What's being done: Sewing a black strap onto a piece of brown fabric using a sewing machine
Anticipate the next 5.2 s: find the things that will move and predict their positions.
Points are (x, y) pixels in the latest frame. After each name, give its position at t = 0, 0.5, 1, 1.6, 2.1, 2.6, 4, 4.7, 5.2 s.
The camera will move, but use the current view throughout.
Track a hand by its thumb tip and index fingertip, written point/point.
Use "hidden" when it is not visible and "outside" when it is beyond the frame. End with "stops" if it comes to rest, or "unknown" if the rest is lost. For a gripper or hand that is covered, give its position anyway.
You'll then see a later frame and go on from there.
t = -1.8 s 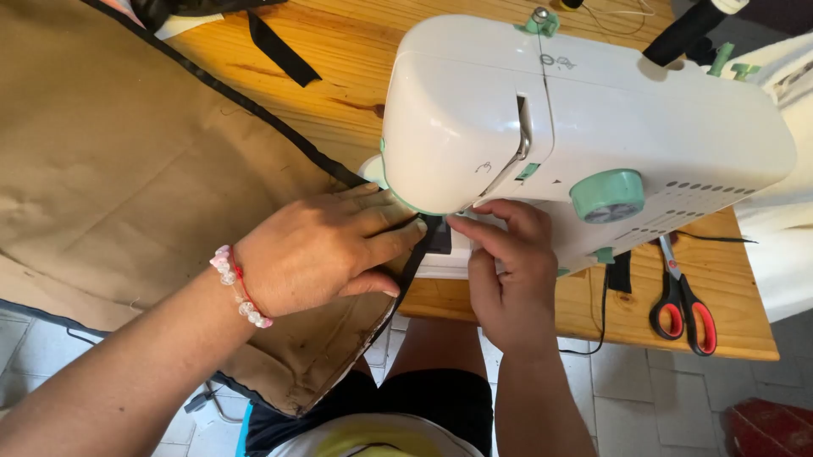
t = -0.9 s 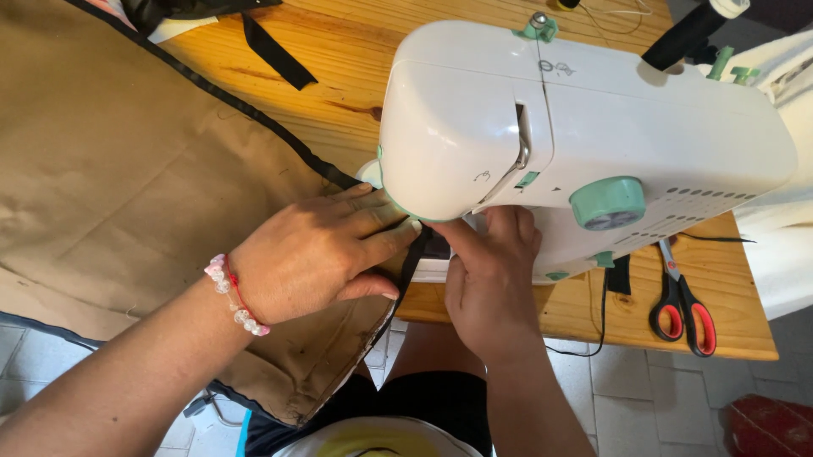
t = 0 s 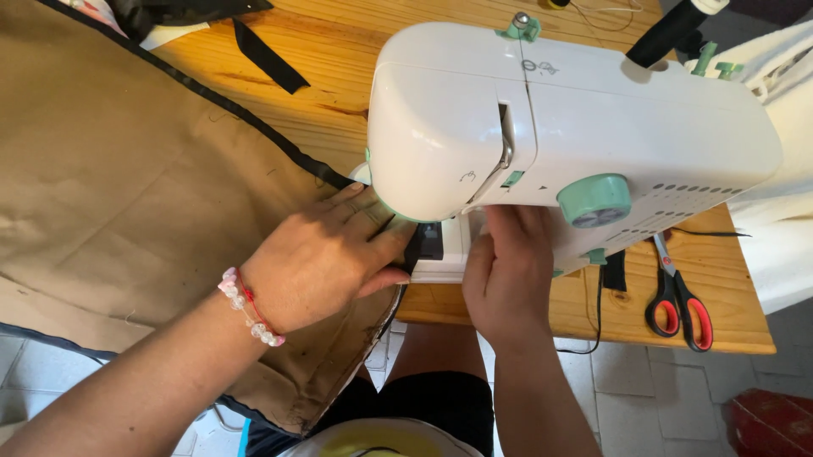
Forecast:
brown fabric with black trim: (155, 206) (155, 206) (155, 207) (153, 209) (153, 209) (155, 208) (149, 205) (170, 211) (171, 211)
long black strap: (409, 263) (422, 264) (423, 264) (422, 265) (420, 268) (420, 271) (420, 268) (422, 273) (429, 280)
left hand: (412, 279)/(400, 233) (427, 273)/(415, 229) (425, 272)/(416, 228) (418, 293)/(412, 232) (412, 303)/(408, 237) (413, 299)/(408, 237) (410, 271)/(411, 228) (364, 260)/(402, 240) (371, 264)/(413, 225)
right hand: (499, 232)/(476, 179) (489, 189)/(477, 174) (486, 200)/(485, 222) (485, 179)/(467, 183) (484, 164)/(471, 166) (482, 168)/(473, 165) (482, 217)/(487, 204) (394, 328)/(406, 345) (422, 329)/(438, 321)

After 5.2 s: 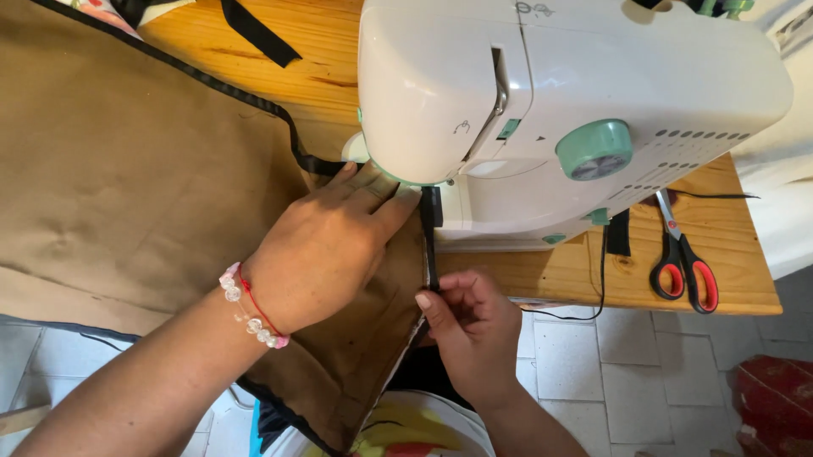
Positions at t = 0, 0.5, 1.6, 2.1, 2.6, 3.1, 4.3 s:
brown fabric with black trim: (165, 184) (159, 187) (167, 193) (163, 209) (161, 201) (162, 199) (154, 202)
left hand: (369, 233)/(410, 191) (402, 249)/(414, 206) (378, 259)/(407, 237) (396, 275)/(418, 237) (391, 301)/(418, 276) (423, 259)/(408, 270) (414, 255)/(406, 282)
right hand: (424, 298)/(439, 289) (409, 295)/(422, 293) (404, 323)/(413, 287) (441, 319)/(441, 313) (422, 326)/(402, 333) (417, 336)/(407, 363) (406, 338)/(398, 362)

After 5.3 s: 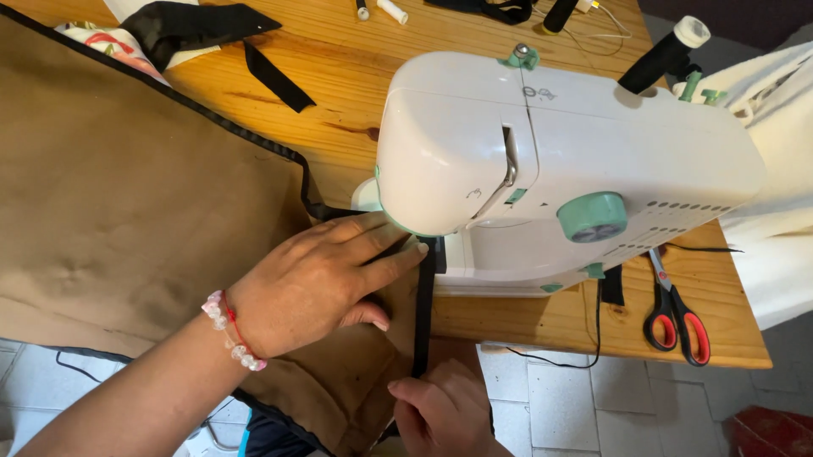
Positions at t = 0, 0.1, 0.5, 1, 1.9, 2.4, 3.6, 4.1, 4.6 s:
brown fabric with black trim: (171, 222) (174, 219) (177, 216) (181, 218) (182, 220) (174, 225) (155, 253) (185, 306) (120, 266)
long black strap: (424, 305) (425, 303) (425, 303) (426, 304) (425, 303) (427, 296) (435, 289) (482, 299) (426, 301)
left hand: (394, 331)/(418, 249) (389, 334)/(417, 248) (384, 337)/(419, 248) (388, 334)/(419, 249) (390, 318)/(419, 242) (390, 307)/(413, 244) (388, 344)/(415, 301) (194, 224)/(120, 208) (284, 293)/(285, 236)
right hand: (411, 381)/(397, 387) (411, 380)/(398, 388) (410, 380)/(400, 389) (414, 377)/(403, 387) (415, 373)/(408, 378) (410, 372)/(423, 366) (423, 351)/(454, 314) (480, 327)/(476, 331) (415, 358)/(445, 352)

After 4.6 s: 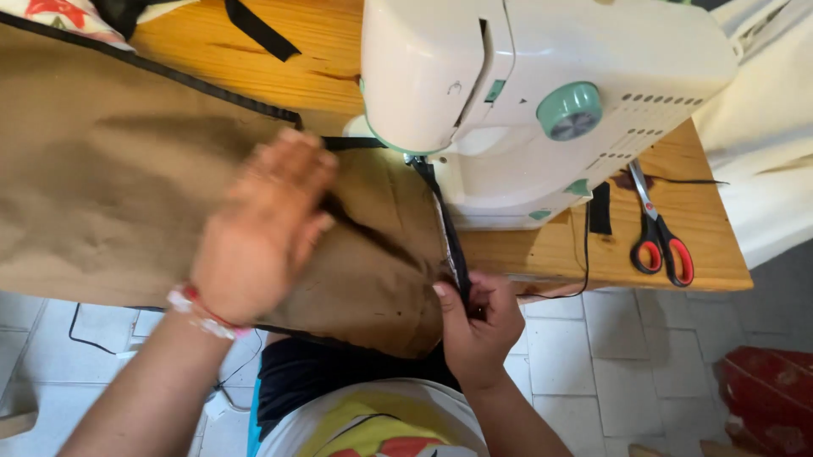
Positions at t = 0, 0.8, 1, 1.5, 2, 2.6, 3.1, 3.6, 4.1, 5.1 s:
brown fabric with black trim: (184, 190) (232, 190) stops
left hand: (328, 215)/(331, 159) (414, 262)/(447, 243) (438, 235)/(440, 232) (452, 240)/(426, 246) (449, 234)/(439, 249) (449, 248)/(422, 235) (448, 250)/(427, 252) (449, 249)/(425, 245) (451, 246)/(425, 254) (454, 220)/(441, 243)
right hand: (442, 287)/(469, 281) (435, 309)/(432, 322) (429, 314)/(426, 332) (429, 314)/(436, 348) (431, 316)/(435, 345) (422, 318)/(429, 349) (428, 321)/(434, 351) (427, 322)/(434, 352) (424, 319)/(430, 348) (412, 329)/(422, 308)

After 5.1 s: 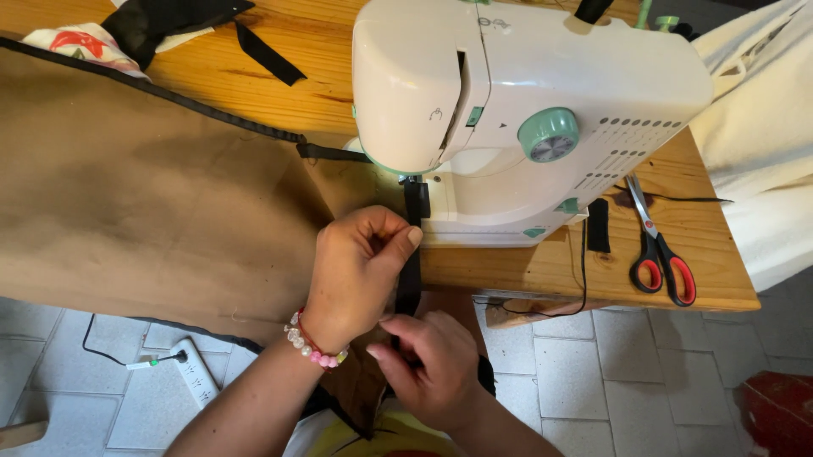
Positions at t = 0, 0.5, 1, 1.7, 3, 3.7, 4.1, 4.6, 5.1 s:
brown fabric with black trim: (180, 213) (183, 208) (179, 206) (168, 206) (174, 192) (175, 190) (174, 192) (171, 189) (179, 180)
long black strap: (413, 248) (417, 239) (415, 237) (419, 237) (405, 227) (412, 226) (412, 225) (405, 224) (406, 222)
left hand: (415, 231)/(403, 254) (412, 253)/(414, 258) (411, 255)/(410, 265) (403, 188)/(384, 207) (395, 200)/(379, 210) (407, 196)/(390, 209) (407, 196)/(388, 210) (390, 221)/(393, 197) (360, 255)/(398, 194)
right hand: (374, 344)/(385, 323) (426, 246)/(422, 238) (417, 233)/(420, 244) (429, 233)/(426, 238) (410, 242)/(412, 247) (418, 236)/(422, 238) (420, 235)/(422, 237) (410, 236)/(410, 239) (412, 229)/(413, 244)

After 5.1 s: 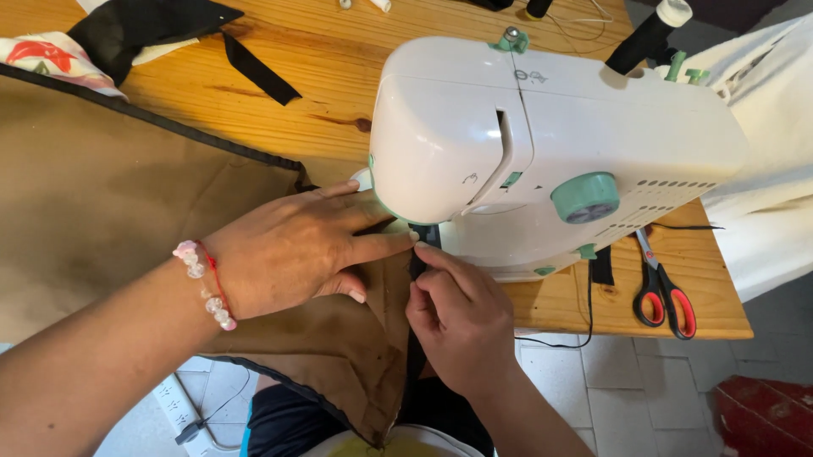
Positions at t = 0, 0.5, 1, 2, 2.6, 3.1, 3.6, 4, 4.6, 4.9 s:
brown fabric with black trim: (165, 231) (168, 223) (169, 222) (169, 223) (165, 225) (163, 237) (168, 243) (169, 244) stops
left hand: (366, 302)/(409, 240) (350, 323)/(410, 237) (351, 319)/(413, 233) (366, 313)/(394, 206) (365, 315)/(403, 196) (376, 341)/(400, 241) (378, 348)/(402, 248) (377, 344)/(405, 255) stops
right hand: (424, 276)/(426, 295) (424, 276)/(423, 289) (422, 272)/(426, 284) (430, 266)/(434, 275) (430, 260)/(430, 268) (414, 276)/(435, 264) (422, 281)/(430, 282) (413, 284)/(430, 279) (408, 291)/(430, 277) (417, 283)/(428, 282)

